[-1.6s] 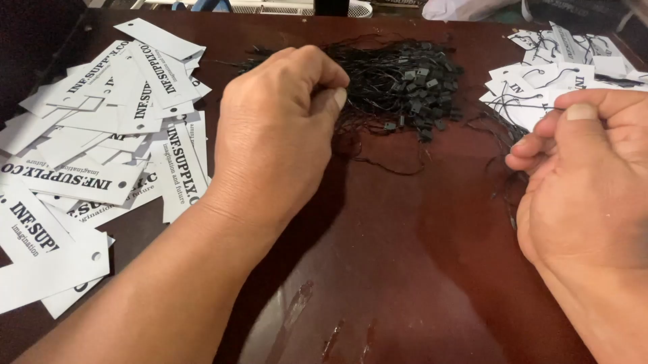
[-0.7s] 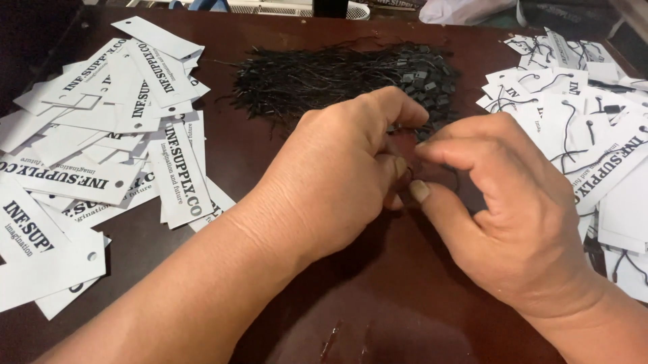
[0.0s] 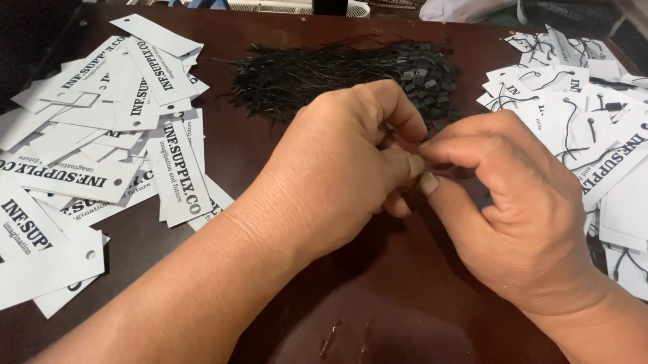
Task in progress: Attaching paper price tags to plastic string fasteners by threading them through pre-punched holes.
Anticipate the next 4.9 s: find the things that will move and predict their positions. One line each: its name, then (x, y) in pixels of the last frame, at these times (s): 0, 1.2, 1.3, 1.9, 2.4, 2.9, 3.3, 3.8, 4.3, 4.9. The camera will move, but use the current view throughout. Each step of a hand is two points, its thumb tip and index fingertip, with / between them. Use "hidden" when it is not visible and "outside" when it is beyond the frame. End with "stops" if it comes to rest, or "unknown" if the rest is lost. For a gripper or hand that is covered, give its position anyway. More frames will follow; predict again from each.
white paper price tag: (158, 70) (158, 70) (158, 70) (155, 56) (153, 48) (147, 77) (206, 83) (281, 84) (185, 78) hidden
white paper price tag: hidden hidden hidden hidden hidden hidden (188, 52) (228, 69) (210, 90) (199, 104)
black string fastener: (425, 170) (429, 161) (429, 159) (417, 176) (410, 184) stops
left hand: (404, 168)/(418, 154) (415, 158)/(447, 147) (417, 160)/(451, 143) (236, 62)/(222, 54) (182, 97)/(114, 81) (113, 116)/(118, 115) (196, 134)/(233, 112) (285, 118)/(302, 118) (179, 84)/(165, 99) (152, 91)/(166, 100)
right hand: (431, 163)/(430, 155) (428, 177)/(434, 181) (426, 180)/(434, 181) (441, 169)/(444, 183) (440, 169)/(442, 184) (446, 166)/(447, 184) (449, 165)/(449, 180) (449, 164)/(451, 179) (449, 161)/(448, 177) (451, 158)/(451, 171)

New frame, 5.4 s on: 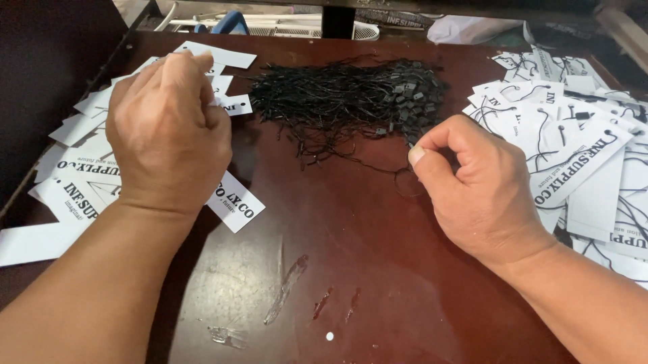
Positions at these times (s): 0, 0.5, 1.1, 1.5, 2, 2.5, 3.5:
white paper price tag: hidden (213, 87) (326, 115) (395, 137) (392, 208) (460, 229) (455, 169)
black string fastener: (399, 179) (395, 180) (398, 172) (411, 155) (411, 157) (407, 165) (457, 148)
left hand: (191, 111)/(206, 81) (204, 84)/(193, 104) (308, 100)/(314, 111) (374, 153)/(370, 168) (400, 174)/(421, 157) (405, 173)/(394, 189) (410, 221)/(413, 220)
right hand: (424, 153)/(426, 164) (423, 155)/(426, 167) (417, 156)/(419, 169) (425, 156)/(428, 166) (421, 162)/(426, 173) (418, 170)/(409, 187) (465, 143)/(504, 116)

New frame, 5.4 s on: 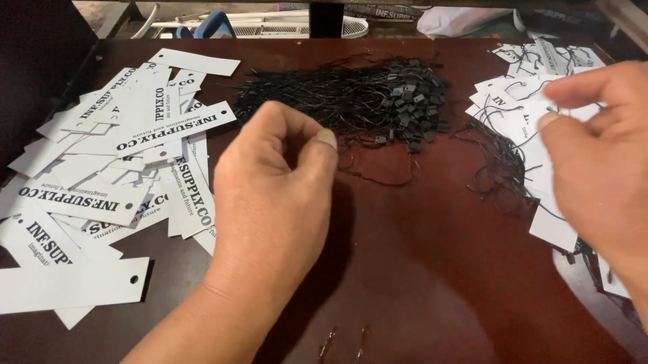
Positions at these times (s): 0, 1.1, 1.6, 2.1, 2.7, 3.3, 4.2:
white paper price tag: (545, 162) (538, 136) stops
black string fastener: (529, 140) (548, 130) stops
black string fastener: (380, 181) (382, 205) (382, 211) (404, 175) (396, 171) (391, 193) (384, 166)
left hand: (322, 141)/(321, 159) (334, 191)/(332, 207) (336, 186)/(331, 204) (396, 206)/(393, 174) (350, 176)/(353, 178) (373, 183)/(376, 184) (325, 173)/(327, 185)
right hand: (554, 113)/(554, 94) (440, 177)/(408, 176) (422, 174)/(405, 167) (423, 171)/(432, 168) (459, 166)/(447, 162) (397, 193)/(396, 196) (436, 161)/(427, 161)

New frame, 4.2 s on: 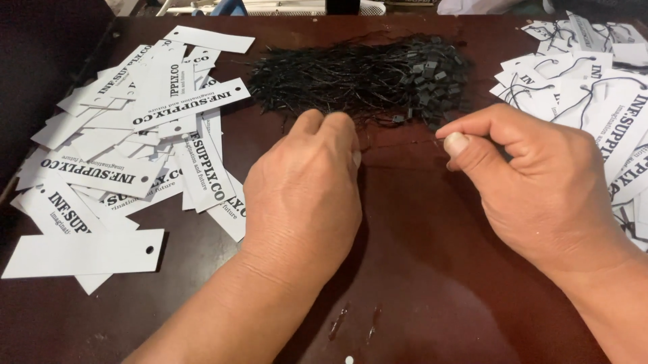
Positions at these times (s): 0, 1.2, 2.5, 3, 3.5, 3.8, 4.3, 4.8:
white paper price tag: (191, 104) (191, 104) (191, 104) (216, 93) (207, 94) (210, 90) (190, 73) (345, 125)
white paper price tag: hidden hidden hidden hidden hidden hidden (200, 88) (181, 98)
black string fastener: (400, 145) (410, 164) (402, 170) (412, 160) (409, 163) (410, 163) (410, 162) (424, 150)
left hand: (338, 152)/(340, 164) (399, 167)/(390, 166) (372, 135)/(373, 136) (237, 102)/(215, 91) (198, 105)/(182, 92) (209, 100)/(177, 86) (152, 91)/(154, 89) (301, 149)/(337, 113)
right hand: (457, 140)/(446, 140) (414, 168)/(417, 167) (411, 175)/(419, 180) (425, 162)/(428, 176) (424, 167)/(426, 175) (424, 167)/(426, 175) (425, 166)/(427, 176) (437, 155)/(438, 161)

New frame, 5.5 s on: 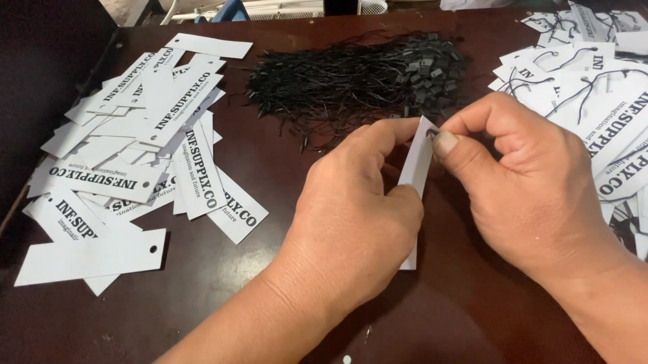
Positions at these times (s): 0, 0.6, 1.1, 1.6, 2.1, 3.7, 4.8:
white paper price tag: (413, 190) (440, 214) (447, 198) (453, 169) (464, 145) (586, 127) (604, 117)
black string fastener: (431, 133) (424, 147) (415, 143) (411, 143) (453, 118) (572, 98) (591, 88)
black string fastener: hidden hidden hidden hidden hidden (381, 121) (355, 133)
left hand: (400, 188)/(431, 132) (412, 152)/(416, 161) (394, 138)/(390, 157) (373, 129)/(367, 138) (431, 182)/(408, 195) (349, 131)/(350, 143) (330, 127)/(337, 138)
right hand: (447, 140)/(450, 148) (426, 151)/(426, 162) (440, 158)/(433, 162) (459, 134)/(462, 134) (482, 133)/(474, 116) (604, 69)/(609, 36) (391, 163)/(395, 125)

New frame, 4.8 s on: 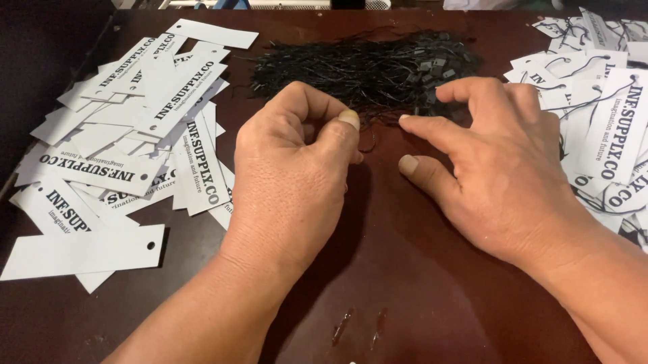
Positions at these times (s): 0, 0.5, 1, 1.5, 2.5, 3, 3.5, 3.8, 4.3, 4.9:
black string fastener: (373, 131) (373, 133) (380, 127) (390, 121) (400, 123) (406, 126) (413, 125) (436, 119) (454, 115) (444, 126)
left hand: (346, 123)/(353, 135) (347, 123)/(354, 137) (354, 130)/(360, 145) (358, 133)/(363, 150) (361, 136)/(364, 153) (365, 144)/(368, 159) (371, 147)/(372, 162) (404, 145)/(405, 122) (437, 118)/(427, 122) (420, 113)/(415, 115)
right hand: (403, 164)/(407, 124) (408, 158)/(410, 134) (426, 140)/(413, 114) (416, 120)/(412, 119) (447, 136)/(443, 131) (448, 132)/(456, 136) (476, 116)/(472, 129) (482, 111)/(471, 108) (485, 108)/(484, 108) (470, 129)/(462, 105)

